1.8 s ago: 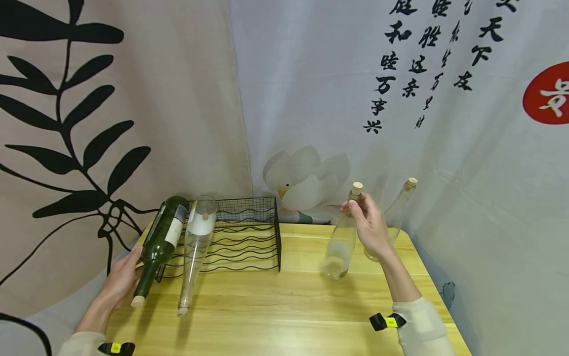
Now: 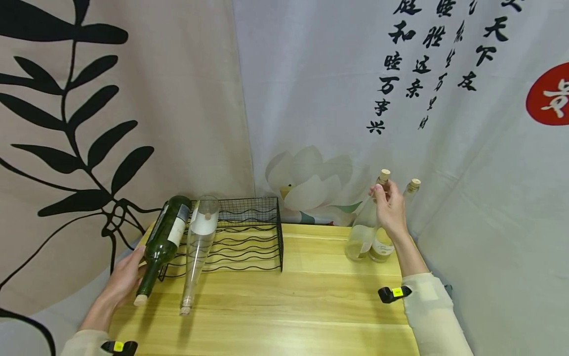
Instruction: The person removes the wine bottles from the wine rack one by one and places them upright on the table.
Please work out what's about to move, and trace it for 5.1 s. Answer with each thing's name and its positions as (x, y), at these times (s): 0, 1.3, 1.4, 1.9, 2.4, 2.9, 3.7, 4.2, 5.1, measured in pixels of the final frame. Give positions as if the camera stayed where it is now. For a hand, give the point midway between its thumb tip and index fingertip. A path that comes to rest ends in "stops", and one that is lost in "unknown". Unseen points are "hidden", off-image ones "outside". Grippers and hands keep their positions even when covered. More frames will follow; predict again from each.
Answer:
right hand: (371, 183) (373, 185) (373, 185) (374, 184) (380, 182) (379, 183) (335, 201) (307, 214) (285, 226)

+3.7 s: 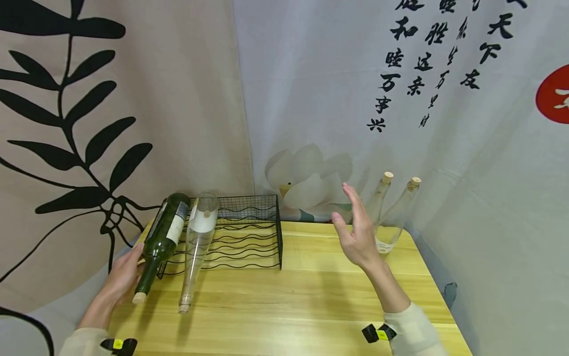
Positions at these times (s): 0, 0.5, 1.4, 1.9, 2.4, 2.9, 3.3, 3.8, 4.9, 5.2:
left hand: (143, 245) (142, 244) (144, 245) (143, 245) (141, 244) (141, 244) (141, 244) (140, 243) (153, 232) (169, 244)
right hand: (335, 200) (307, 212) (285, 224) (280, 227) (276, 229) stops

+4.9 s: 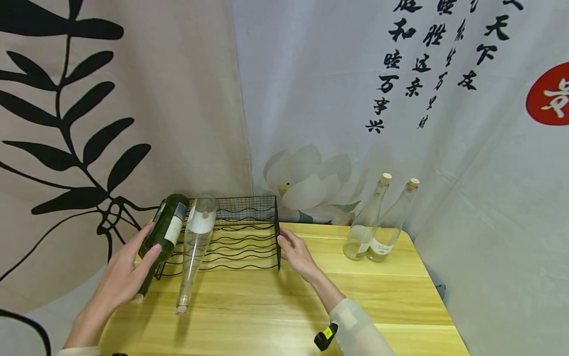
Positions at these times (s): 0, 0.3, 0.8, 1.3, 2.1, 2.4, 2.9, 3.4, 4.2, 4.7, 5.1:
clear corked glass bottle: (196, 245) (196, 245) (196, 245) (196, 245) (196, 245) (196, 245) (197, 247) (198, 247) (200, 240) (197, 233) (196, 225)
left hand: (151, 233) (166, 245) (179, 266) (182, 275) (182, 284) (182, 284) (186, 286) (189, 290) (190, 276) (185, 259) (185, 247)

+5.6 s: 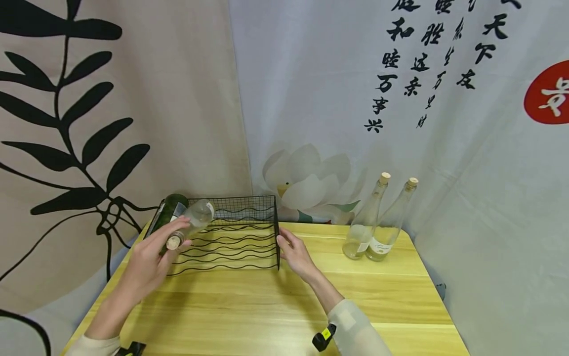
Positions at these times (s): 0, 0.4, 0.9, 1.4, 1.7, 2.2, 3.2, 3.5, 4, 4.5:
clear corked glass bottle: (194, 221) (190, 217) (188, 214) (184, 213) (185, 219) (189, 234) (225, 275) (235, 286) (241, 293) (242, 297)
left hand: (183, 233) (179, 224) (172, 212) (165, 211) (163, 213) (165, 227) (213, 254) (223, 262) (233, 267) (236, 268)

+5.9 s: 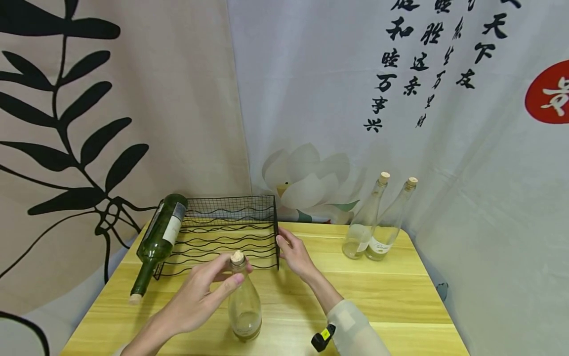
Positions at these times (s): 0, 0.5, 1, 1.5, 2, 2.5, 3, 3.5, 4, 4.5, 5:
left hand: (241, 269) (241, 264) (232, 259) (195, 240) (163, 226) (140, 223) (131, 228) (135, 233) (133, 236) (137, 239) (138, 239)

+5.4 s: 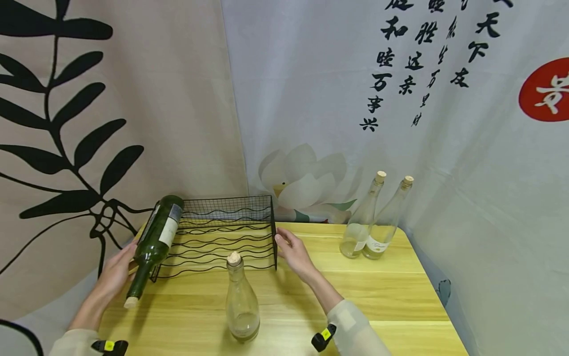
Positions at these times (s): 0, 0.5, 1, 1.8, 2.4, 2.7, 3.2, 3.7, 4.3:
clear corked glass bottle: (241, 300) (241, 300) (241, 300) (241, 300) (242, 299) (242, 300) (243, 298) (252, 297) (267, 295)
right hand: (271, 230) (273, 230) (270, 233) (244, 259) (224, 275) (225, 273) (227, 271) (236, 269) (255, 260)

